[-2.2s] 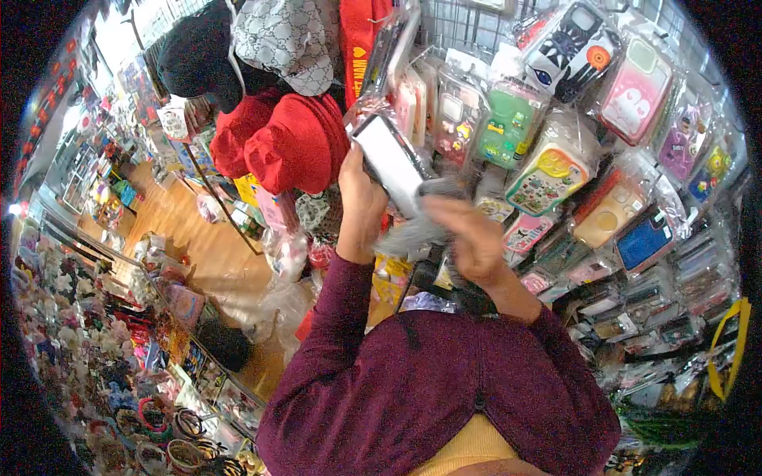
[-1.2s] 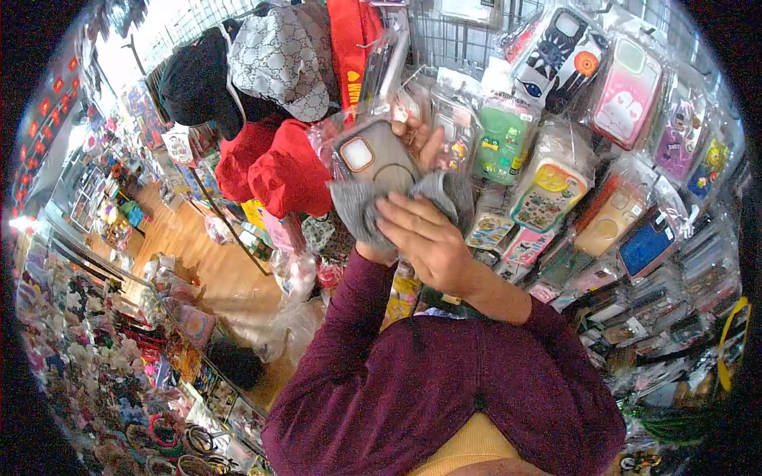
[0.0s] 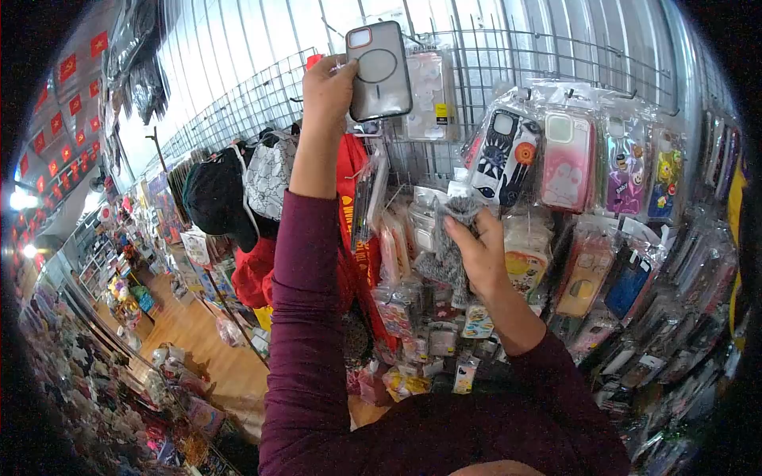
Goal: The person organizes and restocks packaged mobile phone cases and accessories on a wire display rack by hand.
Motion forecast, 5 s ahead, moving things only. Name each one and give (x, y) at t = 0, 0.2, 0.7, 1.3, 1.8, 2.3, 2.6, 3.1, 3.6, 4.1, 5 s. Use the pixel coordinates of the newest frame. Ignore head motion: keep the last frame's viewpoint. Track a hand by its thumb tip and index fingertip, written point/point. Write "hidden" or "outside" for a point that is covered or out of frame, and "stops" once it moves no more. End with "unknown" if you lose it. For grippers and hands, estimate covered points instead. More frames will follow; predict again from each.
gray cleaning cloth: (450, 248) (463, 265) (461, 289) (464, 331) (464, 341) (458, 325) (419, 269) (391, 236) (505, 268) (430, 259) (464, 306)
translucent gray phone case with ring: (377, 70) (377, 66) (406, 89) (421, 90) stops
black Spider-Man phone case: hidden hidden hidden (364, 193) (352, 187) (328, 235) (352, 269) (427, 306) (393, 274) (441, 329) (418, 246)
left hand: (355, 62)/(352, 60) (356, 59)/(355, 59) (385, 80)/(374, 78) (364, 195)/(350, 185) (363, 196)/(341, 179) (303, 215)/(316, 209) (298, 263)/(334, 229) (377, 271)/(396, 253) (357, 249)/(380, 233) (452, 275)/(466, 266) (410, 210)/(452, 191)
right hand: (447, 221)/(445, 209) (462, 240)/(459, 230) (460, 266)/(457, 258) (463, 313)/(463, 309) (464, 324)/(464, 320) (474, 298)/(465, 297) (409, 280)/(414, 235) (384, 260)/(362, 225) (523, 285)/(517, 264) (441, 284)/(437, 235) (455, 288)/(455, 272)

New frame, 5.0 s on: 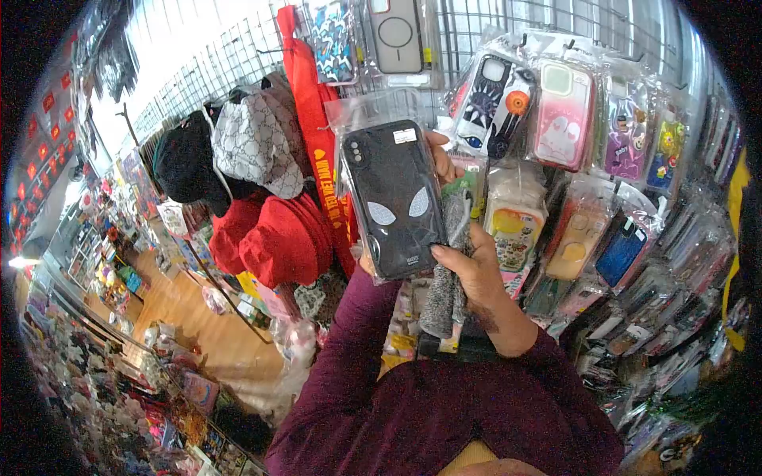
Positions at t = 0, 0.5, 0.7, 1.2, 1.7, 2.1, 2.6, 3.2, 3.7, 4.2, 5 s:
gray cleaning cloth: (448, 268) (462, 187) (464, 214) (472, 242) (464, 255) (469, 267) (451, 287) (431, 286) (425, 284) (312, 300) (370, 211)
black Spider-Man phone case: (395, 200) (378, 62) (353, 23) (350, 28) (370, 34) (396, 51) stops
white and pink phone case with yellow label: hidden hidden hidden hidden hidden (342, 147) (340, 156) (307, 169) (298, 166) (333, 238) (375, 285)
left hand: (385, 160)/(434, 139) (370, 62)/(363, 52) (342, 14)/(329, 15) (343, 16)/(330, 15) (362, 25)/(353, 21) (322, 117)/(312, 111) (348, 145)/(337, 142) (318, 157)/(309, 147) (305, 170)/(297, 151) (298, 249)/(326, 230) (354, 279)/(366, 266)
right hand: (438, 247)/(438, 228) (456, 174)/(463, 159) (462, 200)/(465, 187) (472, 229)/(473, 215) (464, 243)/(465, 228) (469, 257)/(472, 245) (451, 278)/(456, 265) (430, 280)/(433, 269) (424, 278)/(435, 262) (335, 298)/(325, 261) (379, 210)/(377, 196)

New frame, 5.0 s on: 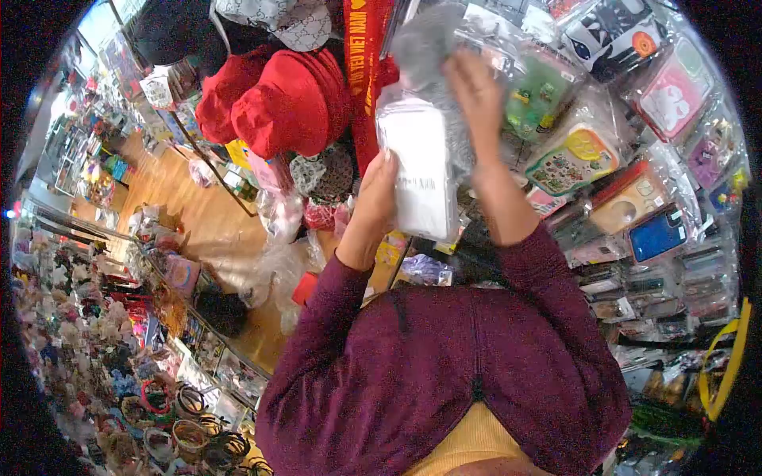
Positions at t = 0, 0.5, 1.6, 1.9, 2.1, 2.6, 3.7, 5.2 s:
gray cleaning cloth: (436, 71) (393, 168) (611, 150) (577, 218) (563, 242) (564, 265) (549, 265) (536, 256)
white and pink phone case with yellow label: (417, 167) (419, 97) outside hidden hidden hidden hidden hidden
left hand: (392, 153)/(407, 140) (412, 123)/(431, 110) outside unknown
right hand: (450, 73)/(450, 56) (426, 178)/(416, 145) (615, 163)/(624, 145) (581, 222)/(590, 206) (565, 251)/(574, 238) (571, 265)/(585, 259) (563, 258)/(572, 252) (549, 241)/(558, 235)

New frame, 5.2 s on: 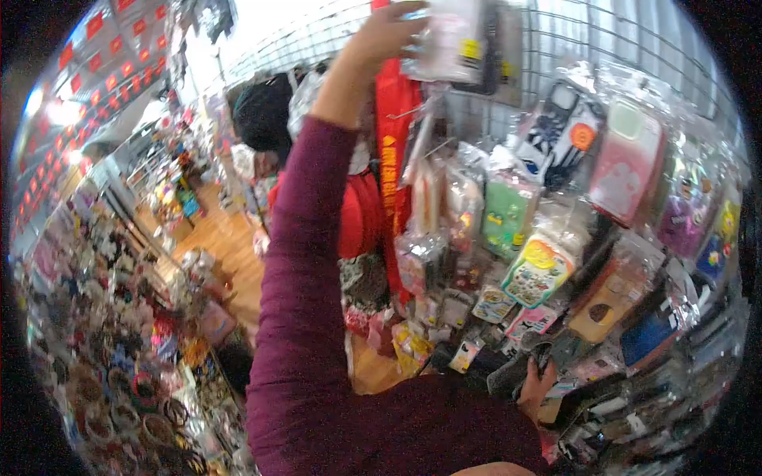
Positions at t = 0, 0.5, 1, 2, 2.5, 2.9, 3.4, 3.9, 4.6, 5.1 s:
gray cleaning cloth: (519, 371) (520, 374) (521, 376) (505, 370) (496, 368) (503, 369) (502, 367) (497, 368) (491, 368) (501, 375)
white and pink phone case with yellow label: (454, 38) (467, 55) (479, 73) (464, 69) stops

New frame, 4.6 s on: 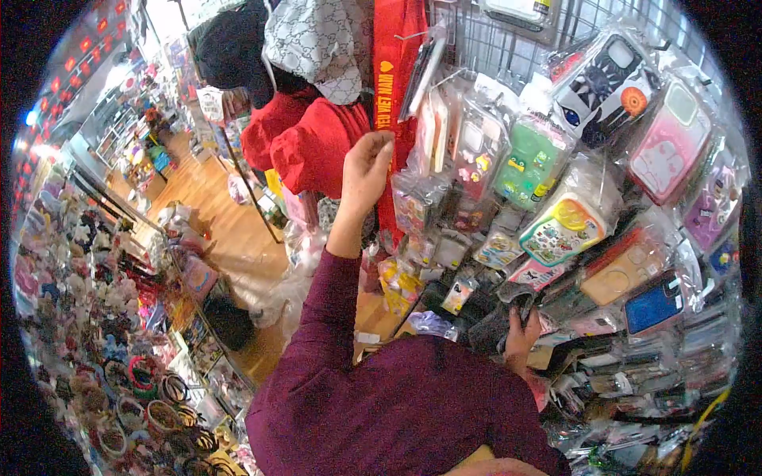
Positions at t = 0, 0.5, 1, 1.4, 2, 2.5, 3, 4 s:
gray cleaning cloth: (500, 324) (510, 331) (502, 323) (493, 291) (385, 197) (404, 170) (514, 234) (466, 176)
black patterned phone case: (414, 77) (419, 68) (397, 59) (339, 129) (420, 175) (412, 192) (399, 214) (468, 228)
left hand: (390, 145)/(391, 138) (425, 67)/(416, 64) (410, 70)/(381, 55) (297, 118)/(334, 99) (399, 193)/(419, 183) (387, 183)/(429, 179) (378, 188)/(390, 162) (464, 207)/(451, 158)
right hand: (513, 311)/(522, 302) (519, 323)/(530, 316) (516, 314)/(523, 307) (511, 283)/(521, 271) (401, 238)/(402, 202) (419, 211)/(411, 185) (541, 228)/(532, 215) (474, 213)/(483, 171)

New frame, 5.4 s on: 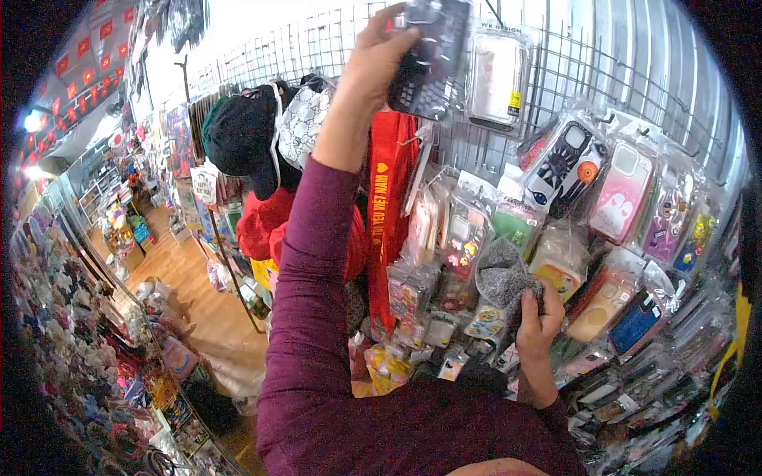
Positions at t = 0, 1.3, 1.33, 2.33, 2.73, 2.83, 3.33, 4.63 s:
gray cleaning cloth: (504, 281) (469, 306) (467, 307) (456, 319) (452, 321) (450, 321) (444, 327) (443, 339)
black patterned phone case: (429, 57) (500, 83) (500, 87) (497, 102) stops
slim white packaged phone case: (418, 173) (418, 173) (418, 173) (418, 173) (418, 173) (418, 173) (424, 155) (378, 156)
left hand: (415, 31)/(406, 8) (473, 63)/(464, 28) (473, 63)/(464, 28) (281, 214)/(284, 173) (269, 271)/(269, 235) (271, 238)/(273, 203) (436, 174)/(414, 168) (389, 165)/(376, 147)
right hand: (528, 290)/(532, 277) (485, 309)/(486, 299) (485, 309)/(486, 299) (473, 322)/(476, 312) (473, 325)/(473, 315) (468, 322)/(471, 311) (463, 326)/(465, 317) (462, 342)/(464, 332)

